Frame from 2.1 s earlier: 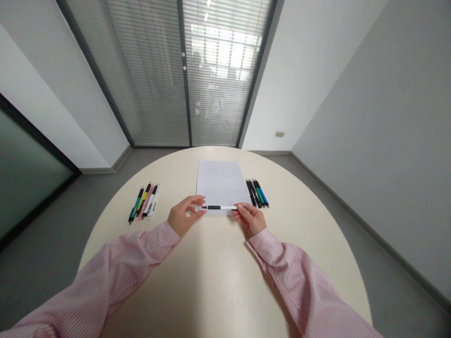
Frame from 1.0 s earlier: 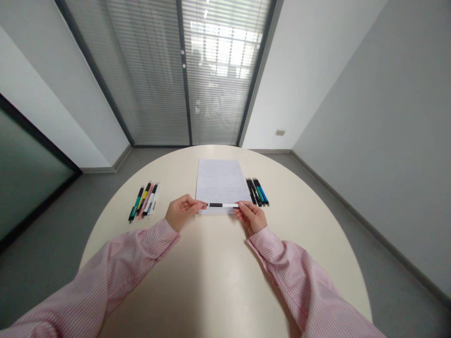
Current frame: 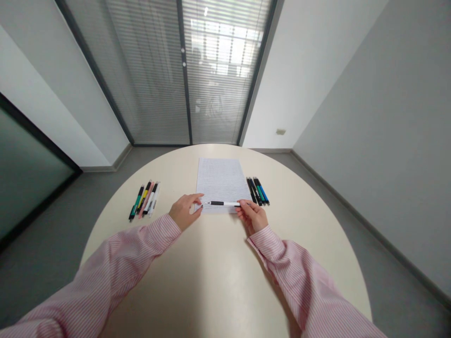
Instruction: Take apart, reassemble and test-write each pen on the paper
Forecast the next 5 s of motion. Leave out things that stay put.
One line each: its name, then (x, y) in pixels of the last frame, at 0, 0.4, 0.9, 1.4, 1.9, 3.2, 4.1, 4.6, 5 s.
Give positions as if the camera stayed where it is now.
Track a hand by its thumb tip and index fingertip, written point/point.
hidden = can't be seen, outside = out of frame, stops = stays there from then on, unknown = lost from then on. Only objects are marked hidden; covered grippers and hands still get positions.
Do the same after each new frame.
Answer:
white pen barrel with black grip: (225, 204) (225, 204) (232, 211) (244, 209) (249, 206) (250, 203) (236, 206) (224, 211) (225, 210)
thin ink refill: hidden hidden hidden (220, 213) (222, 206) (216, 204) (213, 209) stops
left hand: (200, 208)/(204, 196) (203, 206)/(205, 204) (206, 214)/(208, 214) (205, 213)/(207, 214) (204, 210)/(202, 216) (202, 208)/(204, 206) (213, 224)/(215, 224) (213, 226)/(219, 223) (215, 229)/(220, 229)
right hand: (241, 202)/(239, 202) (241, 202)/(239, 202) (230, 212)/(226, 209) (238, 209)/(240, 206) (242, 206)/(243, 203) (243, 201)/(242, 201) (231, 207)/(229, 202) (228, 217)/(218, 203) (234, 219)/(225, 218)

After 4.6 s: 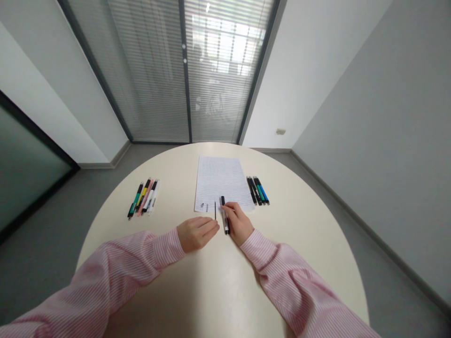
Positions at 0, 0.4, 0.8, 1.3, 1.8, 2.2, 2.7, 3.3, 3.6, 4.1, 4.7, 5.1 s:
white pen barrel with black grip: (225, 215) (227, 215) (227, 215) (227, 215) (227, 212) (232, 207) (235, 205) (243, 208) (240, 212) stops
thin ink refill: (215, 213) (217, 214) (216, 214) (216, 214) (216, 214) (216, 215) (215, 214) (212, 204) (205, 197) (206, 199) (207, 200) (210, 204)
left hand: (214, 232)/(220, 228) (217, 236)/(222, 235) (209, 253)/(205, 254) (208, 252)/(205, 254) (207, 252)/(203, 254) (215, 238)/(208, 240) (215, 222)/(212, 221) (201, 206)/(201, 205) (194, 198)/(192, 195) (195, 199)/(192, 196) (196, 199)/(193, 198) (198, 203)/(197, 202)
right hand: (229, 221)/(219, 207) (235, 225)/(226, 223) (219, 263)/(218, 262) (220, 259)/(219, 262) (225, 216)/(232, 217) (233, 210)/(234, 214) (237, 211)/(235, 213) (243, 212)/(241, 207) (244, 214)/(240, 210) stops

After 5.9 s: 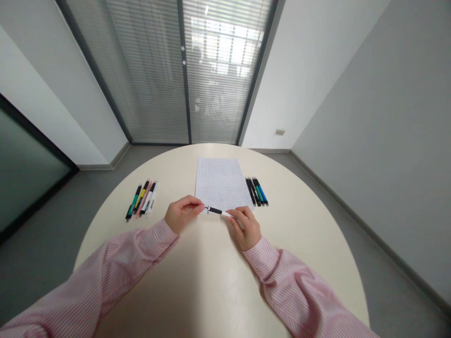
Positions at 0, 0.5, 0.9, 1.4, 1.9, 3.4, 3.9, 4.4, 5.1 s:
small pen spring: (208, 211) (208, 211) (207, 209) (202, 201) (204, 203) (210, 202) (209, 206) hidden hidden
left hand: (203, 207)/(202, 207) (205, 210)/(206, 200) (208, 213)/(210, 210) (200, 201)/(199, 196) (200, 200)/(198, 196) (202, 209)/(202, 206) (203, 206)/(202, 201) (206, 210)/(205, 206) (206, 211)/(204, 207)

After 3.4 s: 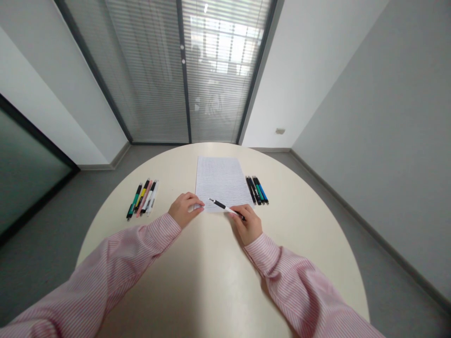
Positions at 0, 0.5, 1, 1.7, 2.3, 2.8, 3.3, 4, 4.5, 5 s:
white pen barrel with black grip: (228, 209) (228, 210) (226, 211) (227, 210) (226, 212) (225, 213) (226, 216) (226, 217) stops
small pen tip cone: (201, 206) (205, 200) (207, 205) (208, 206) (207, 208) (207, 208) (207, 210) stops
right hand: (232, 213)/(230, 210) (232, 215)/(230, 211) (233, 214)/(229, 211) (233, 214)/(229, 210) (232, 216)/(227, 211) (234, 214)/(228, 209) (230, 217)/(226, 218) (226, 220)/(225, 216) (226, 220)/(224, 222) (224, 222)/(224, 220)

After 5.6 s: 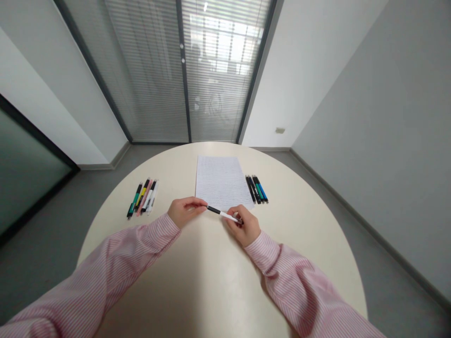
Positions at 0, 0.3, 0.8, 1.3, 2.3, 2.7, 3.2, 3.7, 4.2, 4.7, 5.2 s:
white pen barrel with black grip: (224, 214) (223, 210) (240, 204) (233, 196) (226, 193) (226, 199) (221, 197) stops
small pen tip cone: (206, 207) (204, 204) (222, 217) (223, 217) (204, 198) hidden hidden hidden hidden hidden hidden
left hand: (205, 208)/(206, 205) (205, 206)/(205, 204) (208, 214)/(211, 203) (198, 197)/(198, 196) (199, 206)/(201, 202) stops
right hand: (227, 218)/(228, 217) (228, 216)/(229, 213) (245, 196)/(244, 198) (245, 172)/(240, 194) (229, 179)/(212, 185) (205, 199)/(209, 200) (205, 201)/(211, 207) stops

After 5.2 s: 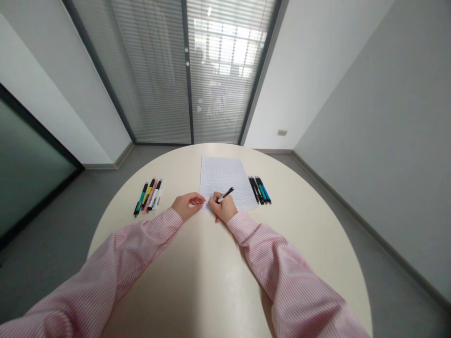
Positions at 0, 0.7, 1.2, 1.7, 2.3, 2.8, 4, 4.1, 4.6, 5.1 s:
white pen barrel with black grip: (224, 196) (241, 198) (236, 190) (235, 201) (258, 188) (268, 187) (267, 190) stops
small pen tip cone: hidden hidden hidden (221, 222) (247, 206) hidden hidden hidden hidden hidden
slim white pen: (159, 196) (159, 196) (159, 196) (159, 196) (159, 196) (159, 196) (159, 196) (159, 196) (166, 183) (171, 183)
left hand: (202, 205)/(205, 202) (202, 205)/(204, 202) (201, 205)/(204, 202) (201, 205)/(204, 201) (200, 205)/(203, 202) (200, 205)/(203, 202) (200, 205)/(204, 202) (200, 205)/(204, 202) (167, 186)/(167, 184) (173, 184)/(168, 186)
right hand: (210, 200)/(216, 206) (219, 189)/(220, 197) (252, 176)/(234, 186) (245, 178)/(239, 199) (267, 175)/(259, 180) (272, 192)/(274, 193) (219, 235)/(224, 241) (216, 238)/(220, 242) (216, 237)/(222, 242) (217, 237)/(223, 242)

